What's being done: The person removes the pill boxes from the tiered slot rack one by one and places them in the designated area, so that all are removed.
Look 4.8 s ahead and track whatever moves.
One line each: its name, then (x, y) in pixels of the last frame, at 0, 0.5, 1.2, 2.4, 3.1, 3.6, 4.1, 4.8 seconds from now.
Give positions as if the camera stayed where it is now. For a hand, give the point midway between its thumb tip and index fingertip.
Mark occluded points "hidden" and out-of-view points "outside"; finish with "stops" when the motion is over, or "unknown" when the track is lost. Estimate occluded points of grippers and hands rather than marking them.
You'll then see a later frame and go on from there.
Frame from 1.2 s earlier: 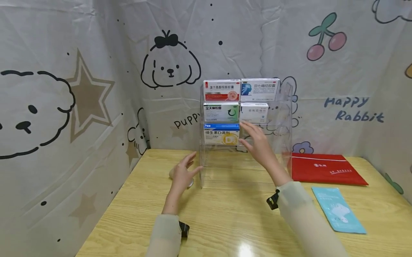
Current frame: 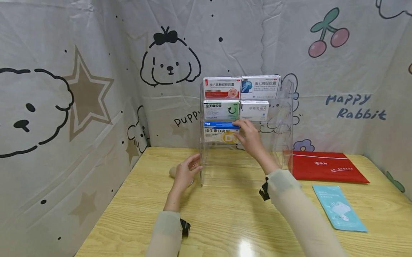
blue and orange vitamin D box: (221, 133) (223, 131) (228, 126) (232, 150) (224, 178) (220, 192) (219, 197) (219, 196)
right hand: (232, 129) (234, 128) (241, 125) (245, 149) (238, 175) (232, 185) stops

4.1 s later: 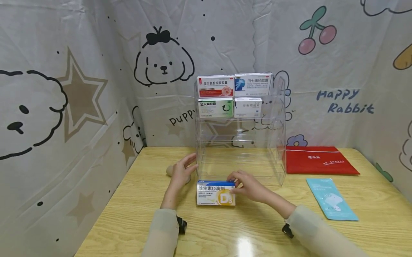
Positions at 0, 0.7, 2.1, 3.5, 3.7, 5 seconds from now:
right hand: (228, 185) (227, 183) (226, 184) (253, 117) (257, 109) (252, 107)

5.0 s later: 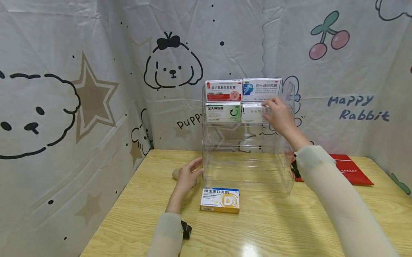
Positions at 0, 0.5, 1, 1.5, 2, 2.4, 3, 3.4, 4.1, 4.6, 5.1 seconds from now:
small white pill box: (256, 113) (255, 113) (255, 112) (258, 108) (263, 104) (265, 109) (268, 138) (268, 160) (268, 190) (267, 201) (266, 202)
right hand: (260, 111) (260, 111) (261, 110) (264, 105) (270, 102) (273, 109) (276, 138) (277, 160) (273, 187) (273, 195) (272, 195)

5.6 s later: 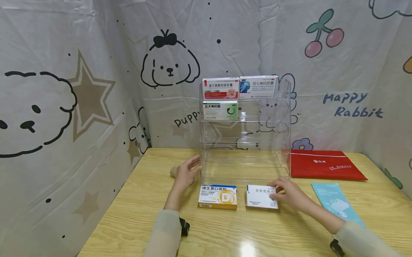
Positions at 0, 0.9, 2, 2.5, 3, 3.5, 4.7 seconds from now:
right hand: (266, 191) (265, 193) (262, 164) (251, 134) (244, 116) (237, 108) (232, 107)

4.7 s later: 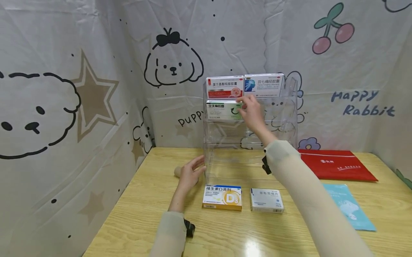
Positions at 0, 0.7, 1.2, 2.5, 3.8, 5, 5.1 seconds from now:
green and white pill box: (225, 111) (228, 102) (234, 102) (231, 182) (220, 225) stops
right hand: (236, 107) (241, 100) (249, 101) (248, 179) (236, 217) stops

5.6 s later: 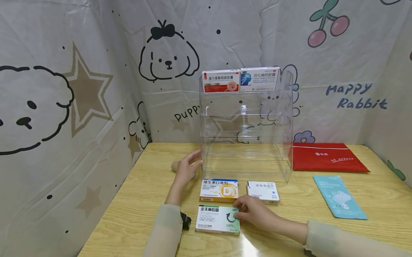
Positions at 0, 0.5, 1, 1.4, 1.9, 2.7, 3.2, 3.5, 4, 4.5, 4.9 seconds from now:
white pill box with blue head picture: (259, 79) (259, 79) (259, 79) (259, 79) (259, 79) (259, 80) (258, 81) (259, 78) (259, 76) (262, 67) (262, 77)
right hand: (232, 209) (241, 171) (257, 124) (267, 90) (273, 76) (266, 75) (267, 74) (268, 72) (270, 69) (273, 62) (275, 74)

